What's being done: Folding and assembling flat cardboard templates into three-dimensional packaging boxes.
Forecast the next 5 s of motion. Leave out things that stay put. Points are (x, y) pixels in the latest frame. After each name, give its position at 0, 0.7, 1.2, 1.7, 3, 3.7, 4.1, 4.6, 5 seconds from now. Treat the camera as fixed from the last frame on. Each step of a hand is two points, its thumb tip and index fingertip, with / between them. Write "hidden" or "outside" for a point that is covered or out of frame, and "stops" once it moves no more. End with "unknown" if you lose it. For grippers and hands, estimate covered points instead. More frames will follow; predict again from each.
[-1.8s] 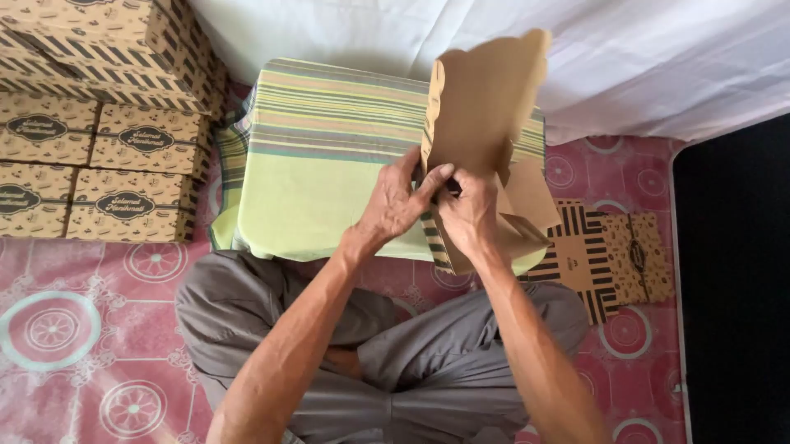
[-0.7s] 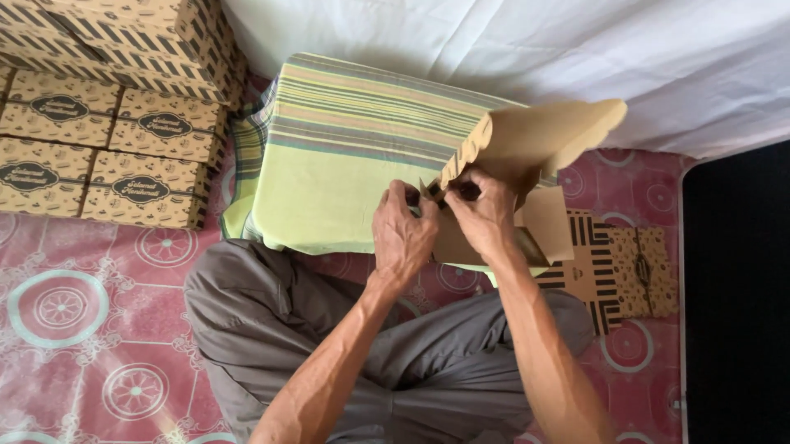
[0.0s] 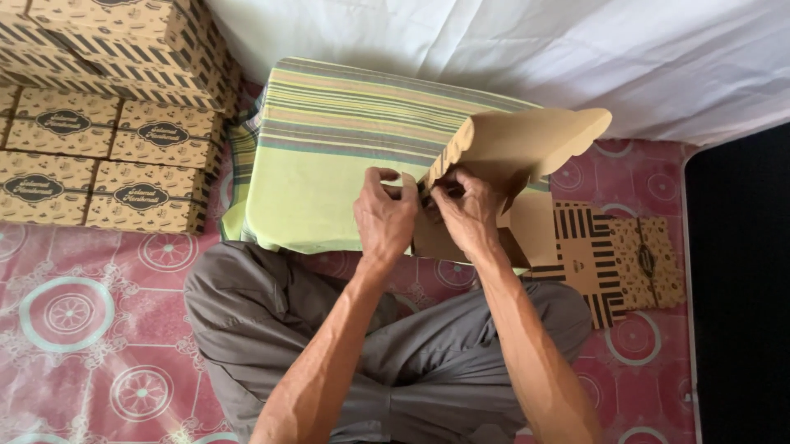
brown cardboard box with scalloped lid: (500, 183) (485, 176) (487, 171) (489, 173) (487, 162) stops
left hand: (408, 185)/(398, 178) (413, 185)/(403, 177) (422, 186)/(409, 179) (411, 183)/(405, 174) (427, 182)/(427, 170) (431, 181)/(429, 172) (432, 180)/(426, 174) (432, 181)/(419, 177) (408, 185)/(398, 181)
right hand: (435, 191)/(433, 186) (436, 183)/(435, 178) (436, 181)/(441, 178) (432, 183)/(438, 178) (425, 176)/(426, 176) (444, 174)/(446, 172) stops

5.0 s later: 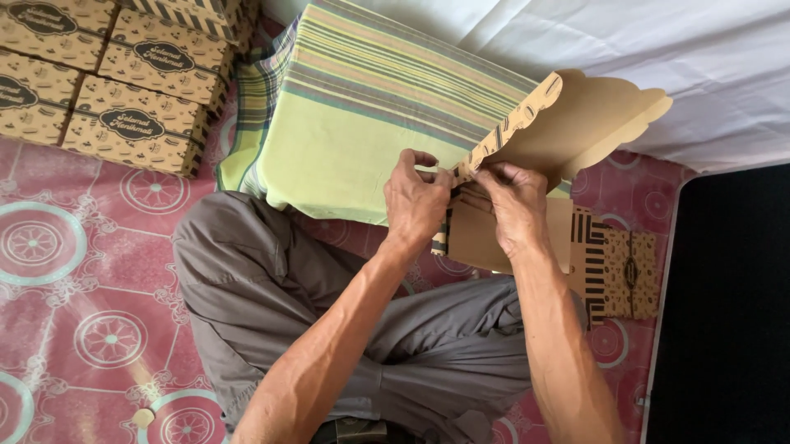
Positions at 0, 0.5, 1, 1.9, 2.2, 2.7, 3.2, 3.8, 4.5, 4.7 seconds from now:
brown cardboard box with scalloped lid: (528, 168) (525, 171) (521, 175) (521, 182) (523, 186) (517, 168) (518, 168) (509, 171) (495, 163) (483, 144)
left hand: (448, 174)/(435, 167) (445, 168)/(430, 167) (449, 171)/(438, 172) (471, 191)/(448, 181) (466, 190)/(452, 186) (454, 164)/(443, 154) (445, 162)/(446, 148) (447, 161)/(444, 153) (434, 157)/(429, 149) (404, 131)/(404, 121)
right hand: (473, 170)/(477, 168) (466, 175)/(468, 173) (468, 175)/(470, 166) (468, 185)/(465, 179) (467, 183)/(462, 177) (460, 164)/(461, 162) (456, 167)/(458, 164) (461, 163)/(453, 163) (464, 163)/(457, 169) (514, 207)/(500, 214)

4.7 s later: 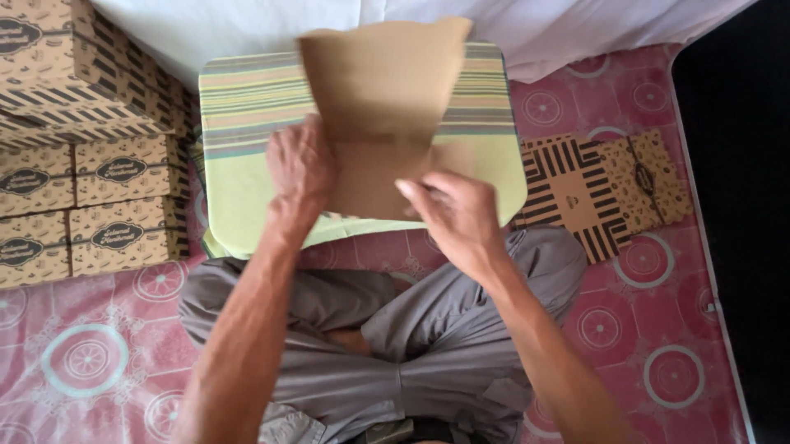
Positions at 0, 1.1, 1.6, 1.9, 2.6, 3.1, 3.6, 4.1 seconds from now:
brown cardboard box with scalloped lid: (383, 130) (337, 125) (322, 127) stops
left hand: (322, 146)/(318, 137) (279, 133)/(250, 116) (365, 200)/(356, 203) (368, 196)/(359, 202) (369, 194)/(360, 201) (381, 251)/(383, 257) (384, 235)/(389, 237) (381, 218)/(387, 228)
right hand: (408, 187)/(407, 196) (449, 218)/(456, 206) (404, 208)/(412, 198) (401, 207)/(409, 198) (402, 208)/(410, 203) (394, 214)/(400, 203) (394, 213)/(399, 201) (398, 209)/(409, 196)

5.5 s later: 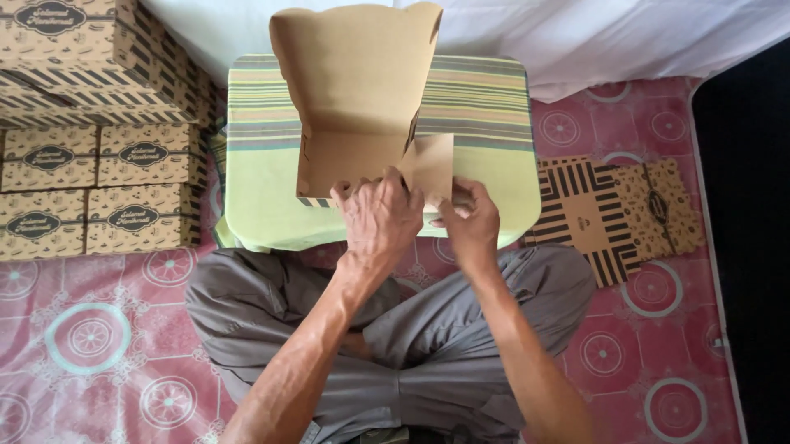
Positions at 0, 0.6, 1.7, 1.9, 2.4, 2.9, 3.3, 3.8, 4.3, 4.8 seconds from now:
brown cardboard box with scalloped lid: (358, 128) (330, 128) (333, 129) (333, 130) (336, 129) (335, 130) (329, 123) (333, 124) (330, 123) (328, 120)
left hand: (414, 186)/(397, 194) (373, 202)/(376, 196) (357, 205)/(351, 213) (358, 207)/(352, 213) (357, 208)/(351, 218) (361, 204)/(354, 216) (364, 199)/(357, 208) (365, 195)/(370, 206) (367, 193)/(365, 201) (359, 191)/(358, 201)
right hand: (440, 200)/(454, 180) (404, 195)/(404, 164) (369, 212)/(363, 206) (363, 219)/(362, 208) (366, 211)/(364, 204) (367, 207)/(362, 203) (385, 189)/(377, 172) (413, 208)/(426, 196) (418, 220)/(427, 209) (408, 211)/(428, 199)

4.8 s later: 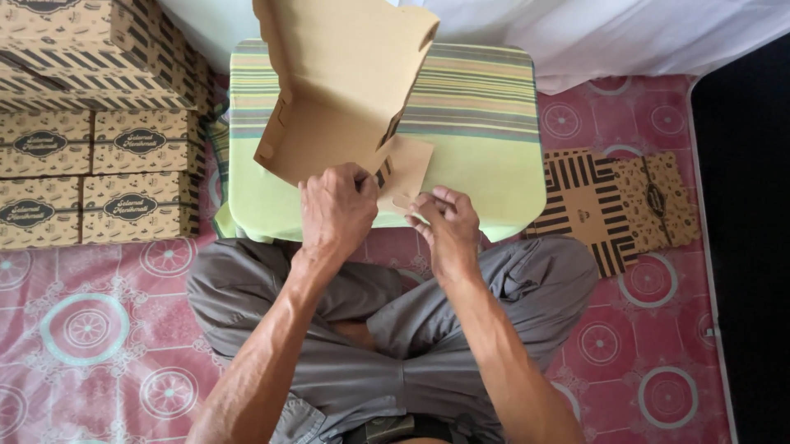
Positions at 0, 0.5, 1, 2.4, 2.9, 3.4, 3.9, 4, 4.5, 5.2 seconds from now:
left hand: (369, 180)/(367, 190) (358, 177)/(358, 188) (361, 177)/(355, 186) (360, 173)/(352, 186) (360, 173)/(350, 187) (360, 165)/(359, 168) (406, 173)/(396, 175) (405, 172)/(397, 174) (404, 174)/(393, 176) (317, 176)/(315, 156)
right hand: (417, 200)/(436, 189) (396, 188)/(405, 181) (385, 178)/(392, 177) (377, 177)/(386, 178) (373, 178)/(384, 179) (382, 173)/(389, 181) (426, 174)/(424, 168) (425, 175)/(424, 166) (428, 168)/(416, 169) (415, 161)/(428, 175)

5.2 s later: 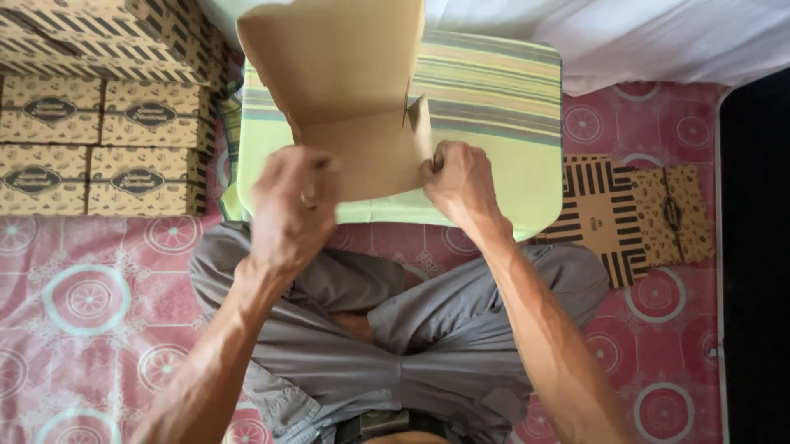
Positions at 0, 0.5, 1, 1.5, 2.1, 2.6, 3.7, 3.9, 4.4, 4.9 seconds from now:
brown cardboard box with scalloped lid: (353, 113) (359, 125) (344, 108) (337, 120) (336, 123) (336, 122) (313, 130) (312, 128) (317, 126) (320, 125)
left hand: (331, 174)/(331, 154) (307, 179)/(295, 183) (387, 127)/(364, 98) (394, 144)/(390, 141) (388, 149)/(391, 141) (378, 148)/(387, 144) (381, 158)/(373, 153) (380, 149)/(373, 154) (375, 152)/(376, 150) (378, 153)/(381, 153)
right hand: (431, 167)/(442, 183) (415, 195)/(429, 210) (380, 188)/(405, 215) (406, 169)/(421, 153) (390, 165)/(393, 146) (383, 170)/(394, 155) (380, 148)/(387, 134) (374, 152)/(384, 134) (382, 149)/(390, 136) (382, 150)/(392, 140)

